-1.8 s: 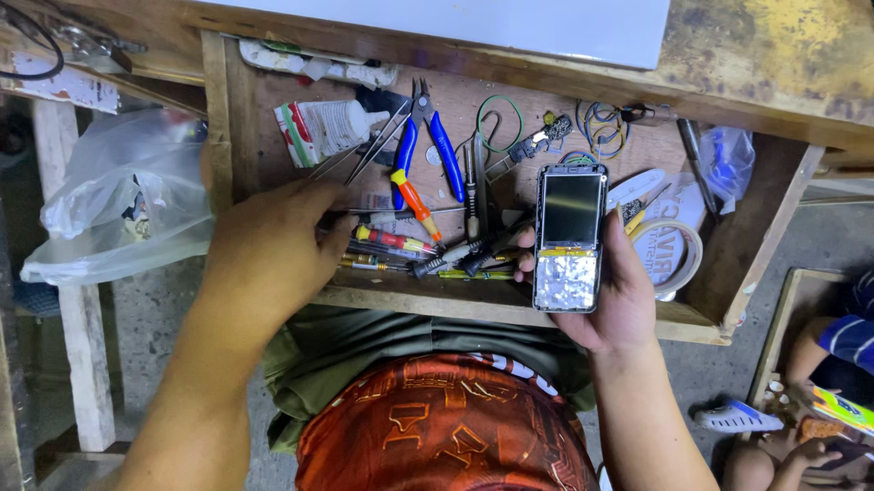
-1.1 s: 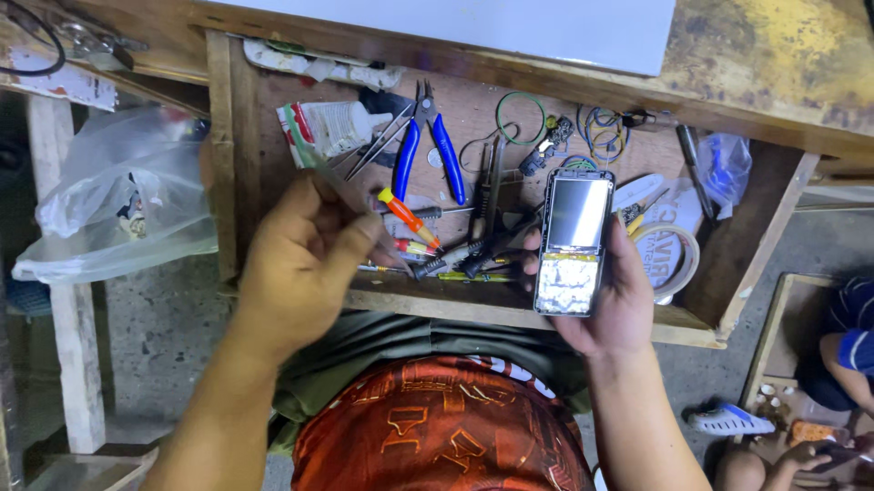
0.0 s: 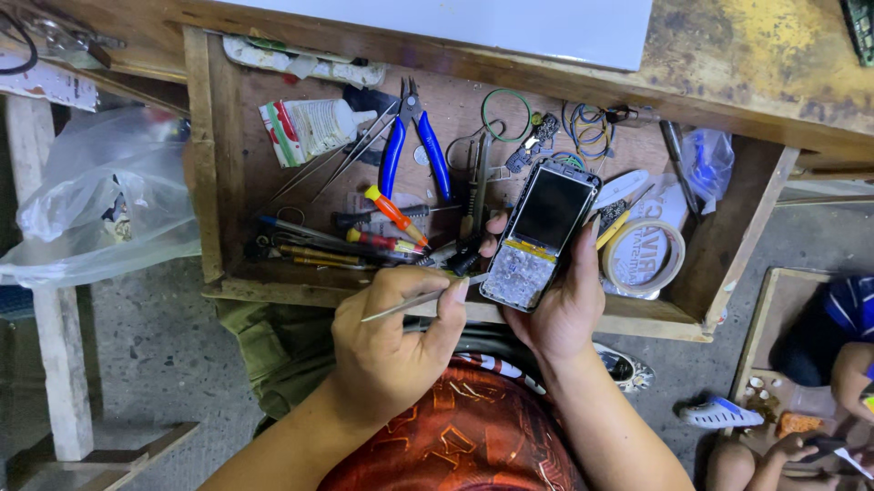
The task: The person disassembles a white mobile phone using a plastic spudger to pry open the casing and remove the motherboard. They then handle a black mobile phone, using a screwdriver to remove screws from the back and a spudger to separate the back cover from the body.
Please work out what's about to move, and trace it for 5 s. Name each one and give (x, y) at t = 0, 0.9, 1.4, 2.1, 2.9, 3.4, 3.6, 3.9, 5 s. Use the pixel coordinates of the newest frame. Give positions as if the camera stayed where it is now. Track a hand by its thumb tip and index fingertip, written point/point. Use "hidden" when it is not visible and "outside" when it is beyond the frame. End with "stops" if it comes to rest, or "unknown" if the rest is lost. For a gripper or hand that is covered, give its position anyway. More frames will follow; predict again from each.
thin metal spudger: (417, 300) (426, 254) (429, 304) (482, 297) hidden hidden hidden (349, 244) (378, 258)
phone motherboard with screen and white keypad: (539, 237) (540, 233) (544, 231) (541, 224) (517, 214) (500, 212) (501, 219) (481, 204) (478, 211)
black phone housing: (541, 236) (540, 232) (545, 230) (544, 225) (526, 229) (512, 233) (513, 235) (501, 237) (500, 236)
left hand: (461, 286)/(437, 283) (448, 256)/(442, 254) (475, 305)/(458, 288) (479, 338)/(488, 313) (437, 272)/(428, 262) (423, 257)/(416, 245) (415, 273)/(417, 263) (391, 235)/(391, 232) (410, 250)/(401, 220)
right hand: (597, 229)/(525, 204) (596, 209)/(521, 195) (601, 227)/(526, 195) (562, 244)/(568, 180) (537, 227)/(533, 169) (516, 231)/(514, 169) (508, 236)/(514, 173) (509, 250)/(508, 176) (508, 238)/(506, 178)

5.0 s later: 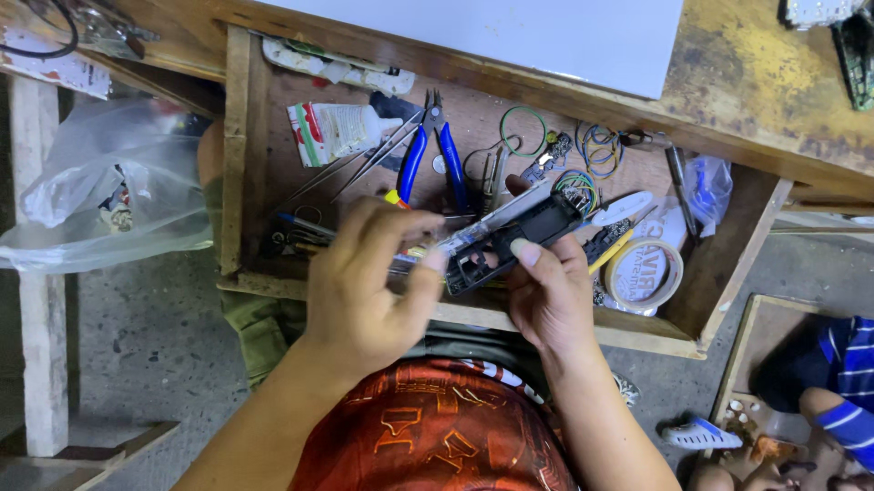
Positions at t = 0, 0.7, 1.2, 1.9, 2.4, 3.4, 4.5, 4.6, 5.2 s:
phone motherboard with screen and white keypad: (494, 220) (488, 232) (461, 201) (432, 188) (413, 211) (460, 225) (486, 227) (489, 226) (545, 218)
black phone housing: (511, 245) (497, 256) (494, 249) (500, 255) (518, 261) (517, 273) (522, 269) (524, 270) (511, 303)
left hand: (433, 253)/(427, 224) (455, 249)/(440, 246) (459, 224)/(433, 234) (433, 203)/(411, 220) (413, 231)/(407, 221) (425, 256)/(413, 239) (438, 260)/(441, 243) (459, 282)/(456, 261) (472, 325)/(473, 287)
right hand: (519, 247)/(518, 191) (474, 280)/(504, 220) (464, 275)/(497, 217) (468, 269)/(512, 226) (532, 265)/(561, 190) (550, 238)/(516, 213) (493, 260)/(521, 222) (496, 258)/(523, 219) (546, 250)/(589, 197)

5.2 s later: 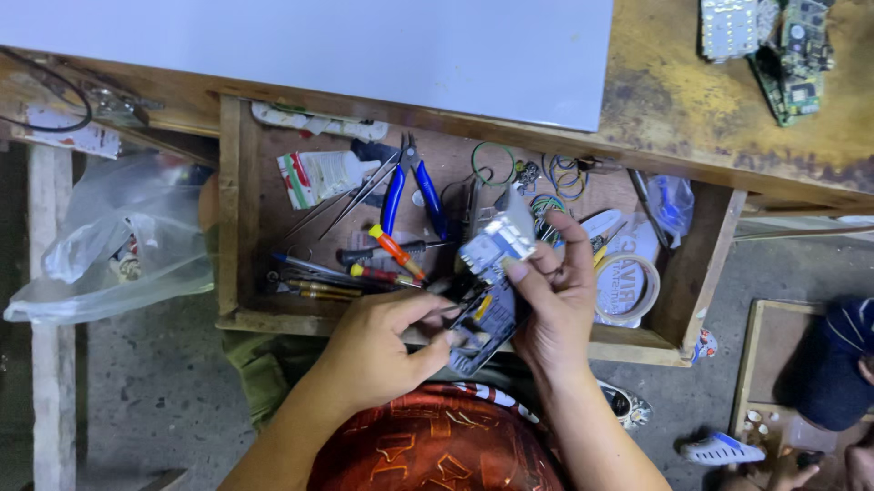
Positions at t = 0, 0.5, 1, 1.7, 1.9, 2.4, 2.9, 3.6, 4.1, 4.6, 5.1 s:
thin metal spudger: hidden (414, 281) (409, 277) (398, 269) (391, 277) (390, 280) (388, 278) (383, 277) (360, 262) (341, 250) (326, 240)
phone motherboard with screen and white keypad: (500, 239) (704, 150) (696, 30) stops
black phone housing: (485, 319) (470, 305) (465, 301) (461, 293) (461, 294) (459, 297) (459, 294) (484, 259) (482, 242) (517, 226) (513, 235)
left hand: (451, 342)/(450, 307) (423, 321)/(428, 300) (423, 315)/(427, 298) (422, 308)/(423, 287) (420, 311)/(421, 292) (418, 313)/(424, 296) (413, 310)/(419, 291) (444, 302)/(401, 237) (460, 290)/(439, 239) (491, 220)/(480, 185) (347, 246)/(328, 253)
right hand: (512, 268)/(548, 217) (724, 180)/(779, 150) (774, 62)/(827, 7) (450, 416)/(488, 436) (491, 428)/(513, 432) (512, 433)/(518, 420) (477, 426)/(479, 399) (503, 265)/(503, 280) (500, 245)/(505, 264) (541, 238)/(527, 222) (531, 238)/(519, 226)

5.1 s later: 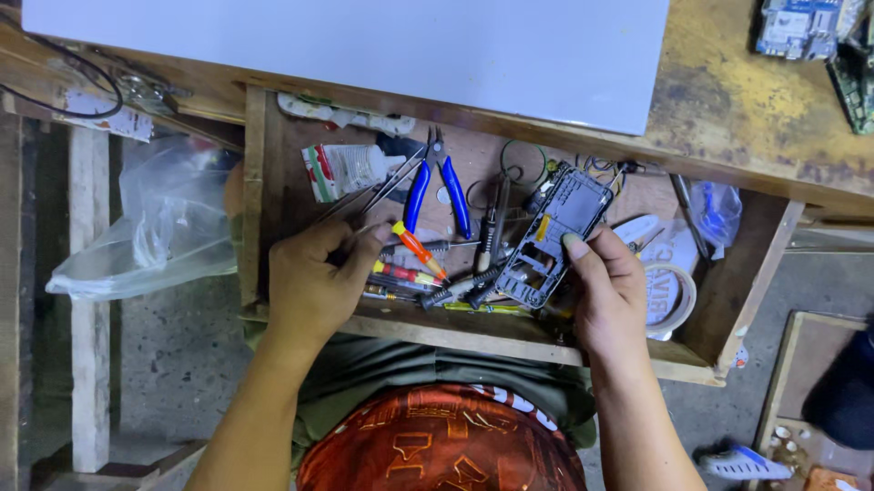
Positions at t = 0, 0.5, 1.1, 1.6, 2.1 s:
thin metal spudger: (358, 232) (378, 216) (353, 227) stops
black phone housing: (553, 237) (548, 233) (548, 235) (554, 237) (532, 242)
left hand: (379, 239)/(359, 245) (400, 261)/(381, 255) (397, 337)/(374, 336) (250, 212)/(263, 209) (259, 233)/(255, 215)
right hand: (573, 242)/(560, 228) (568, 243)/(557, 231) (568, 242)/(555, 238) (582, 243)/(567, 221) (552, 256)/(542, 253)

